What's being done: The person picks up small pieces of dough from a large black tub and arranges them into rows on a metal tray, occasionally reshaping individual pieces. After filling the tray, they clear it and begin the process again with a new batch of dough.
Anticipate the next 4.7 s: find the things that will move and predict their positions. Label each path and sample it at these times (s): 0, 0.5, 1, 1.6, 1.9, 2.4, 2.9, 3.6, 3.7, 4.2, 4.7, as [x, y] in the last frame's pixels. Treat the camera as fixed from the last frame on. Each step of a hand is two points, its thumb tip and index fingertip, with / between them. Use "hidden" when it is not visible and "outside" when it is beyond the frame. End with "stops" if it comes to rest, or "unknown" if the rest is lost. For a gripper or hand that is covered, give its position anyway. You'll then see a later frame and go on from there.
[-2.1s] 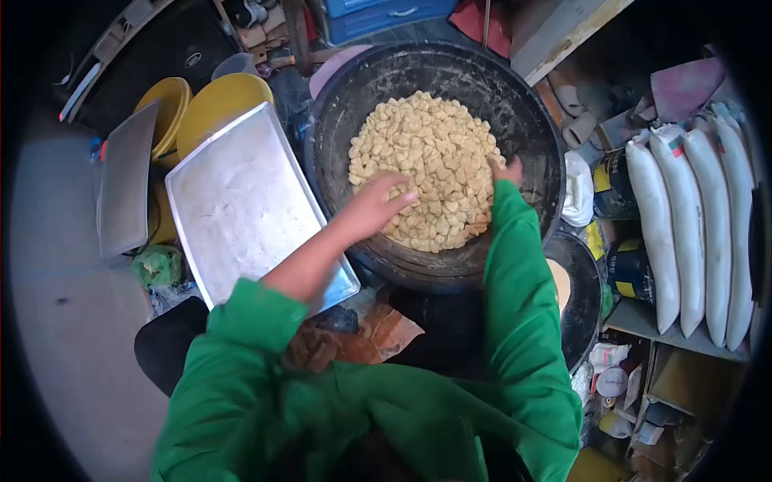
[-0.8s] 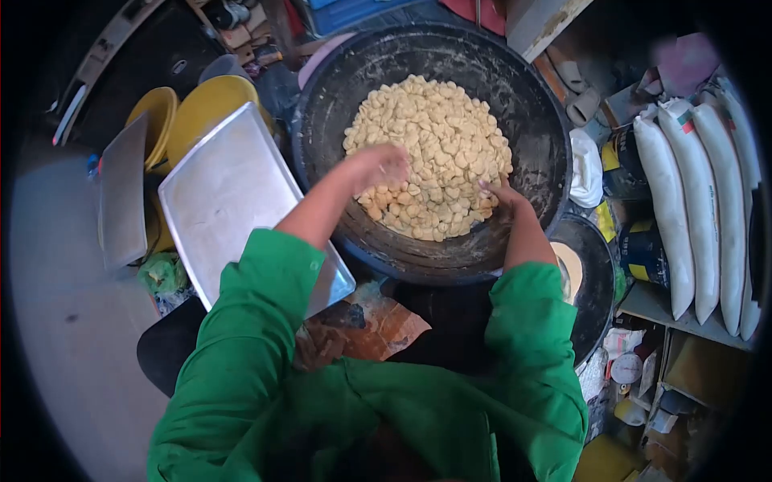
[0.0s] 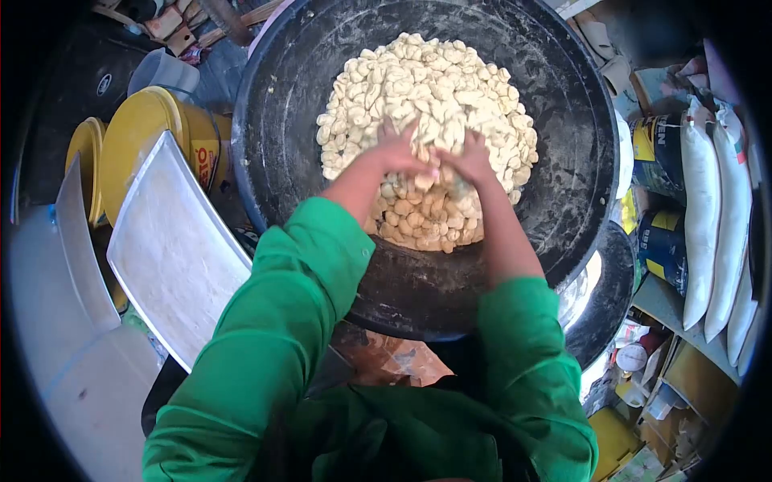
rectangular metal tray: [181, 247] [181, 247] [181, 247] [216, 298] [239, 296] [231, 311] stops
handful of dough pieces: [431, 135] [446, 146] [253, 393] [207, 387] stops
small dough knot: hidden hidden hidden hidden hidden hidden hidden [141, 235] [128, 254] [137, 243] [128, 276]
left hand: [436, 177]/[412, 120] [425, 162]/[435, 134] [285, 319]/[271, 233] [176, 354]/[146, 341] [194, 359]/[175, 337] [185, 337]/[183, 325] [140, 284]/[130, 266] [143, 251]/[140, 234] [147, 244]/[145, 226] [129, 273]/[125, 255] [140, 259]/[135, 245]
right hand: [431, 155]/[464, 126] [439, 176]/[464, 146] [302, 373]/[263, 277] [221, 293]/[223, 242] [298, 289]/[312, 264] [204, 336]/[191, 321] [154, 263]/[145, 239] [169, 228]/[158, 198] [159, 237]/[131, 212] [162, 224]/[142, 209] [162, 278]/[153, 267]

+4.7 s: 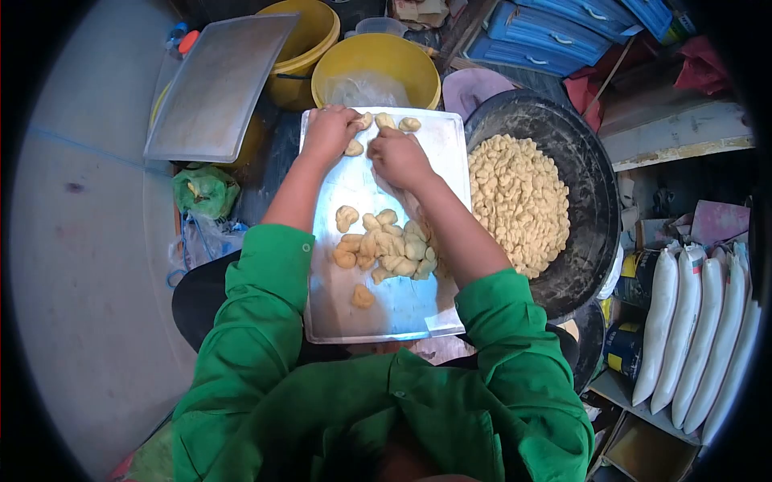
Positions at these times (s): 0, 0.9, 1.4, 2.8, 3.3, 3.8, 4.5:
rounded dough piece: [353, 147] [352, 152] [330, 148] stops
twisted dough piece: hidden [402, 153] [351, 148] hidden [354, 148] stops
small dough lump: hidden hidden hidden hidden hidden [403, 199] [440, 154]
left hand: [361, 130]/[359, 119] [350, 163]/[354, 151] [332, 153]/[327, 143] [376, 120]/[374, 104] [338, 130]/[340, 104] [346, 141]/[343, 119] [400, 158]/[408, 145]
right hand: [377, 156]/[374, 143] [424, 129]/[433, 118] [350, 158]/[355, 142] [423, 139]/[428, 115] [415, 142]/[410, 120] [398, 204]/[395, 192] [440, 149]/[443, 144]

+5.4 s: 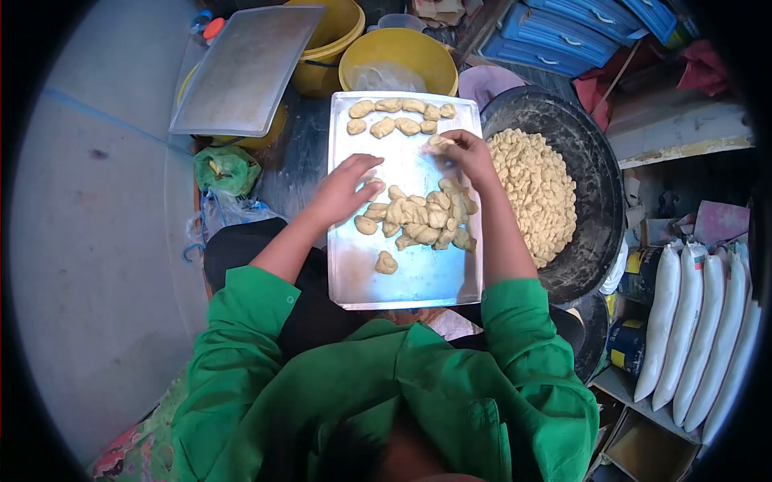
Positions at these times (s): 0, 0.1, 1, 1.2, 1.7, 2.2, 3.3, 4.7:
coiled dough piece: [439, 145] [412, 156] [381, 194] [382, 191] [391, 193] [392, 191] hidden [453, 126]
left hand: [380, 186]/[380, 161] [392, 184]/[393, 161] [376, 179]/[385, 167] [380, 176]/[383, 162] [384, 187]/[390, 178] [390, 184]/[396, 174] [425, 125]/[424, 111] [365, 162]/[362, 147]
right hand: [442, 148]/[440, 141] [419, 162]/[418, 151] [385, 210]/[382, 180] [385, 213]/[379, 192] [388, 195]/[396, 170] [391, 192]/[389, 167] [441, 120]/[440, 106] [417, 143]/[418, 130]

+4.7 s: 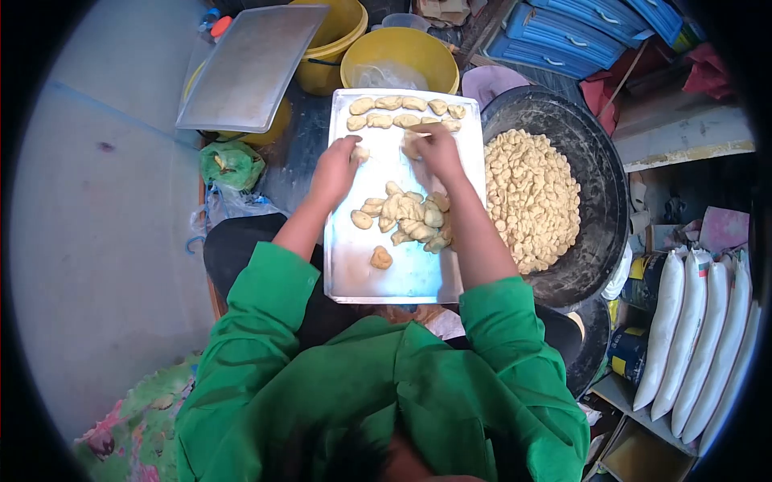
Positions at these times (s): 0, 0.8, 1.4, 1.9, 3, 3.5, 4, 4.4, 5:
left hand: [361, 159]/[358, 144] [383, 146]/[379, 131] [411, 146]/[407, 134] [420, 148]/[425, 136] [357, 158]/[359, 149] [386, 158]/[390, 146] [394, 156]/[395, 146] [424, 156]/[417, 141] [407, 161]/[404, 143]
right hand: [413, 141]/[415, 129] [409, 135]/[413, 130] [433, 137]/[435, 134] [449, 140]/[456, 133] [383, 166]/[384, 149] [410, 163]/[414, 147] [430, 157]/[424, 149] [455, 169]/[459, 146] [443, 139]/[437, 131]

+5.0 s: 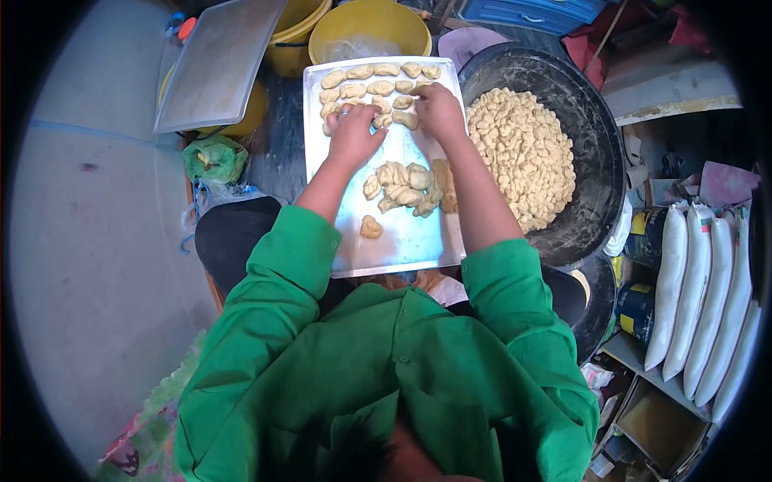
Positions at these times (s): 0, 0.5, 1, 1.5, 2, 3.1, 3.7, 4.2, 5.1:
soft dough twist: hidden [382, 115] [379, 151] [401, 166] [403, 171] hidden hidden hidden hidden
left hand: [383, 129]/[378, 111] [372, 120]/[371, 105] [369, 145]/[377, 129] [391, 158]/[392, 153] [394, 159]/[395, 156] [377, 116]/[379, 105] [383, 131]/[383, 117] [402, 111]/[414, 99] [352, 159]/[346, 147]
right hand: [418, 103]/[412, 95] [384, 123]/[392, 110] [384, 177]/[379, 152] [398, 166]/[404, 159] [397, 174]/[399, 155] [415, 169]/[410, 159] [411, 141]/[403, 131] [446, 150]/[447, 146] [415, 113]/[421, 102]

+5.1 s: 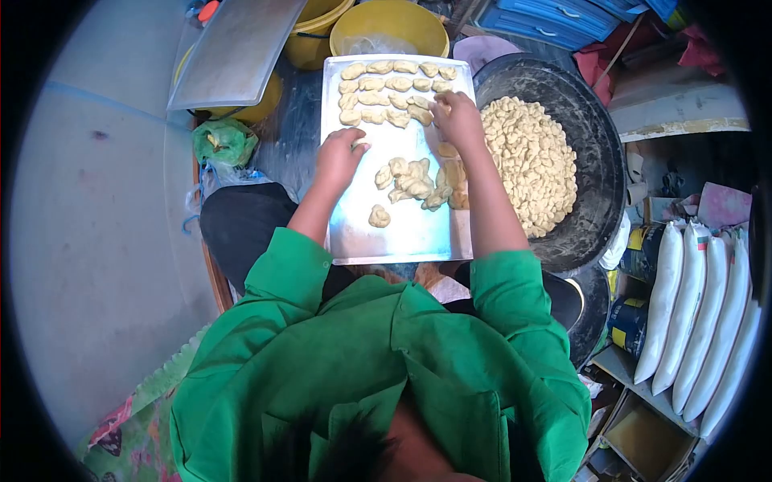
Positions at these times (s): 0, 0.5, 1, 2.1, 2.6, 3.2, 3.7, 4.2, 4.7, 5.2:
left hand: [366, 149]/[360, 138] [364, 144]/[361, 132] [353, 146]/[353, 131] [413, 139]/[420, 128] [422, 123]/[424, 107] [419, 145]/[424, 136] [409, 139]/[410, 126] [393, 149]/[393, 132] [387, 150]/[397, 135] [344, 161]/[350, 144]
right hand: [430, 111]/[436, 101] [437, 105]/[435, 97] [375, 135]/[373, 127] [421, 152]/[430, 134] [455, 166]/[461, 150] [444, 102]/[453, 96] [447, 138]/[449, 118] [441, 144]/[439, 133] [418, 186]/[413, 166] [378, 173]/[379, 148]

